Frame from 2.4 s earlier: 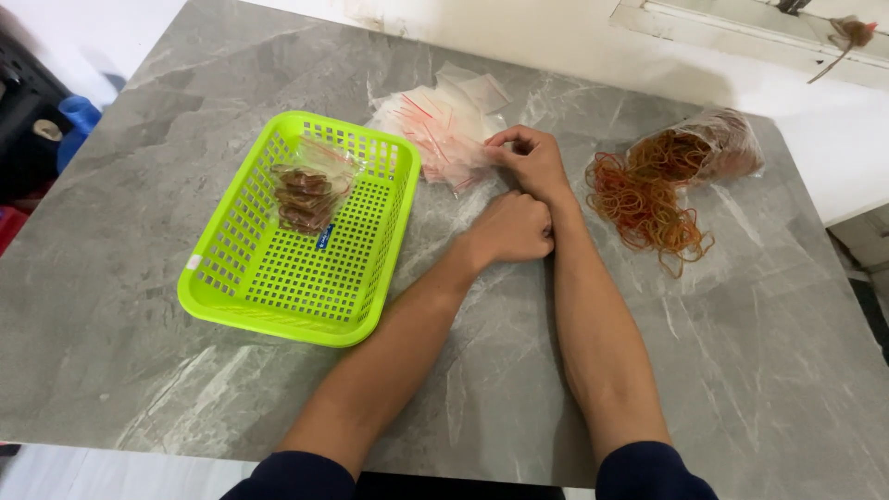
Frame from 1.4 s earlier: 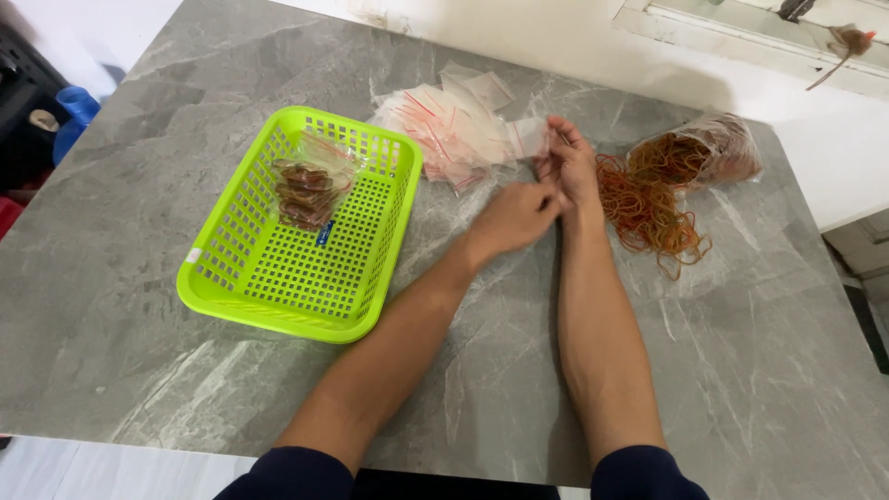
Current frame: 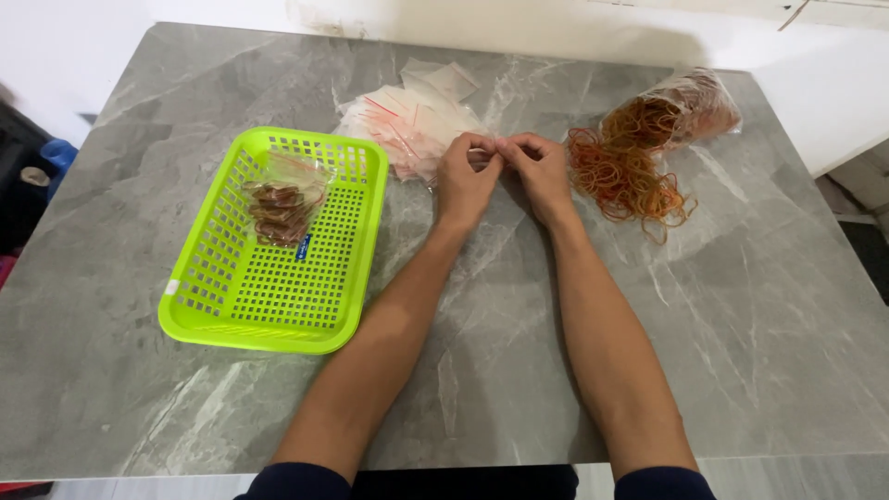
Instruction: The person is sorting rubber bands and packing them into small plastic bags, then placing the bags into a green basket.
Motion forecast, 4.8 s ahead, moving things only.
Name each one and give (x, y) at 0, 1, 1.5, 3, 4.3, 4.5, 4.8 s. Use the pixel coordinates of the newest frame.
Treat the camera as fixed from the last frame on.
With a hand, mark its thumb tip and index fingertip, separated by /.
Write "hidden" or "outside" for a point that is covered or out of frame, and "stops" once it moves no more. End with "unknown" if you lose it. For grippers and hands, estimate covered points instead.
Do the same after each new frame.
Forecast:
small clear zip bag: (489, 150) (502, 138) (504, 147) (493, 156) (481, 150) stops
left hand: (503, 152)/(492, 151) (499, 157)/(488, 133) (511, 165)/(508, 155) (500, 157)/(490, 150) (470, 143)/(471, 125) stops
right hand: (495, 136)/(495, 143) (501, 142)/(509, 145) (508, 146)/(513, 151) (502, 150)/(511, 155) (489, 153)/(495, 154) (490, 151)/(491, 153) (497, 152)/(504, 146)

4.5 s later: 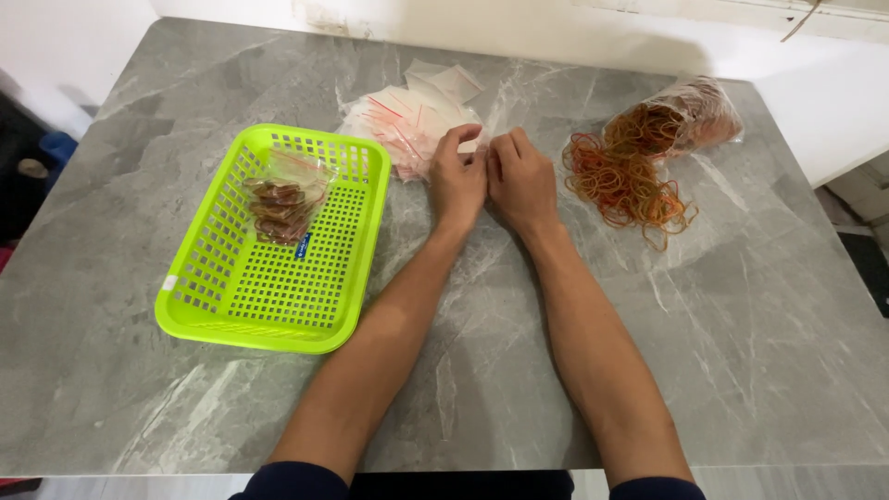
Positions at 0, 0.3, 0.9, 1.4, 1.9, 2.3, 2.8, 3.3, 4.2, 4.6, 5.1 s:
small clear zip bag: (483, 150) (486, 146) (513, 155) (524, 165) (510, 166) (500, 163) (495, 161) (501, 163) stops
pinch of brown rubber bands: hidden hidden hidden hidden hidden hidden hidden hidden (634, 127) (646, 114) (568, 114)
left hand: (481, 149)/(478, 129) (476, 150)/(471, 126) (520, 176)/(517, 135) (525, 190)/(537, 145) (513, 175)/(516, 146) (510, 166)/(505, 153) (515, 159)/(504, 159) (528, 167)/(508, 167) stops
right hand: (493, 153)/(495, 155) (500, 154)/(508, 148) (521, 154)/(532, 148) (522, 168)/(529, 154) (516, 153)/(520, 143) (531, 141)/(515, 148) (553, 123)/(531, 135) (637, 145)/(637, 133) (630, 126)/(629, 120) (657, 101)/(644, 108) (558, 115)/(554, 111)

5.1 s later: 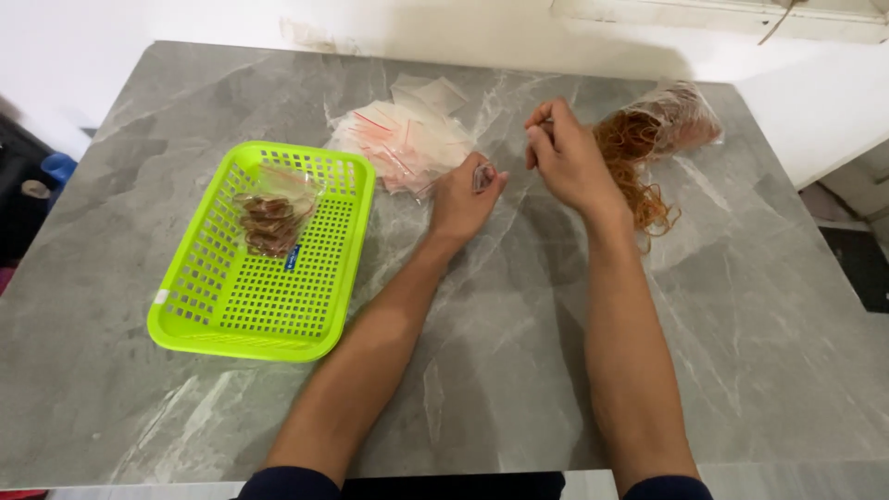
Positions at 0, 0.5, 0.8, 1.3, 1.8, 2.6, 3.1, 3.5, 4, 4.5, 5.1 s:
small clear zip bag: (483, 176) (471, 173) (479, 176) (482, 180) (514, 207) (489, 181) (482, 180) (483, 182) (489, 186) (494, 193) (506, 203)
pinch of brown rubber bands: (543, 126) (501, 173) (502, 158) hidden hidden hidden hidden hidden hidden hidden hidden
pinch of brown rubber bands: hidden hidden hidden hidden hidden hidden hidden (560, 159) (504, 178) (497, 190) hidden
left hand: (506, 174)/(489, 179) (488, 174)/(482, 172) (493, 178)/(489, 180) (490, 183)/(483, 172) (513, 210)/(519, 189) (489, 196)/(490, 174) (501, 177)/(489, 177) (501, 179)/(489, 178) (508, 187)/(496, 181) (500, 199)/(501, 183) (506, 204)/(515, 192)
right hand: (534, 128)/(530, 124) (503, 170)/(515, 152) (508, 159)/(505, 151) (478, 172)/(479, 186) (492, 222)/(509, 234) (478, 215)/(484, 202) (578, 177)/(594, 176) (565, 164)/(568, 166) (512, 191)/(503, 190) (506, 202)/(498, 195) (504, 221)/(509, 223)

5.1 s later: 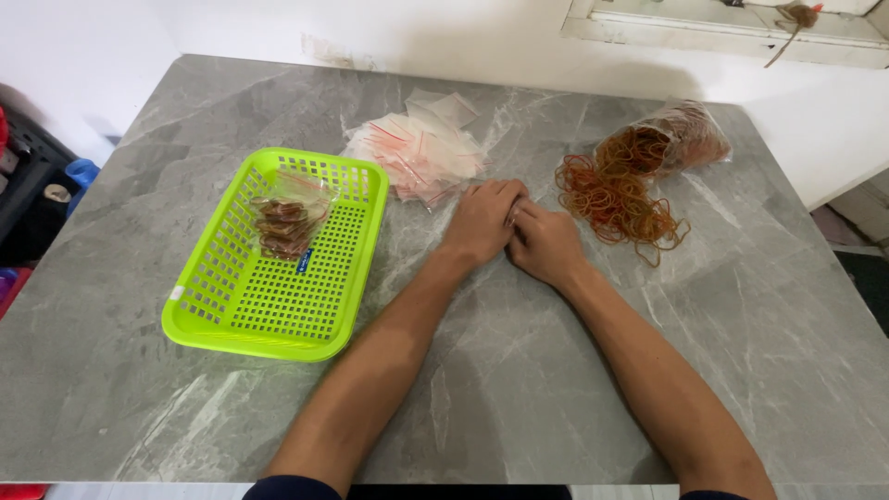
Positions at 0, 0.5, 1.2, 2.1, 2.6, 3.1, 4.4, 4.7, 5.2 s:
small clear zip bag: (514, 212) (499, 199) (509, 192) (509, 189) (506, 193) (512, 199) (512, 190) (508, 187) (518, 197)
left hand: (514, 214)/(523, 201) (509, 199)/(510, 190) (519, 200)/(516, 180) (526, 205)/(517, 177) (524, 207)/(519, 183) (531, 212)/(527, 193) (524, 200)/(516, 182) (525, 204)/(517, 170) (521, 214)/(521, 175)
right hand: (512, 231)/(516, 232) (503, 229)/(492, 203) (508, 213)/(514, 205) (541, 188)/(528, 187) (532, 191)/(524, 196) (531, 191)/(514, 218) (567, 170)/(526, 177) (531, 189)/(528, 184) (522, 195)/(517, 192)

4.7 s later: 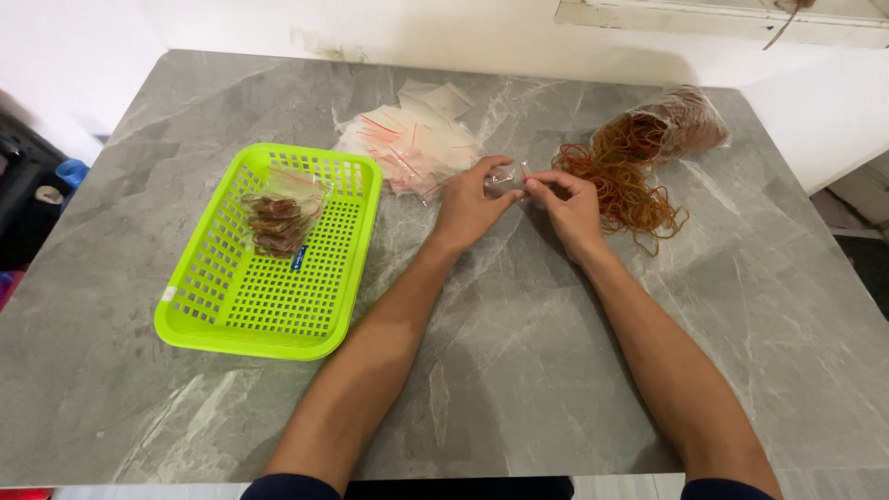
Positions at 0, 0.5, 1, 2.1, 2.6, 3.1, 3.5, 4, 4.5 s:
pinch of brown rubber bands: hidden hidden hidden hidden (565, 163) (558, 173) (552, 174) (508, 185) hidden
left hand: (521, 195)/(512, 161) (518, 205)/(517, 165) (511, 178)/(502, 163) (512, 187)/(501, 175) (513, 189)/(504, 178) (513, 189)/(505, 179) (514, 199)/(508, 180) (504, 200)/(510, 183) (498, 203)/(508, 184)
right hand: (527, 180)/(524, 175) (518, 185)/(513, 183) (615, 155)/(612, 151) (581, 179)/(584, 173) (579, 159)/(578, 155) (568, 164)/(576, 169) (552, 176)/(557, 174) (511, 203)/(509, 198) (499, 217)/(495, 205)

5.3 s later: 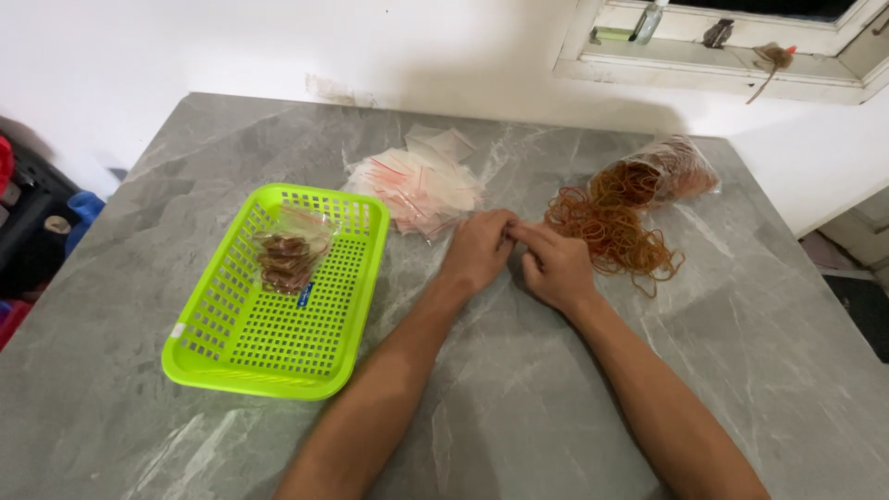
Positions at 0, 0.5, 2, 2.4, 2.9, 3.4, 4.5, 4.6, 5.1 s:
small clear zip bag: (507, 236) (516, 253) hidden hidden hidden (509, 237) (499, 228) stops
left hand: (510, 238)/(516, 225) (511, 252)/(527, 239) (515, 253)/(516, 243) (513, 252)/(511, 246) (510, 253)/(507, 249) (515, 233)/(503, 249) (520, 230)/(504, 229) (518, 229)/(505, 231) (522, 233)/(512, 224)
right hand: (528, 248)/(508, 232) (518, 262)/(519, 270) (524, 256)/(510, 247) (520, 256)/(508, 248) (519, 258)/(506, 251) (503, 256)/(515, 257) (550, 244)/(568, 255) (556, 238)/(565, 232) (547, 222)/(560, 225)

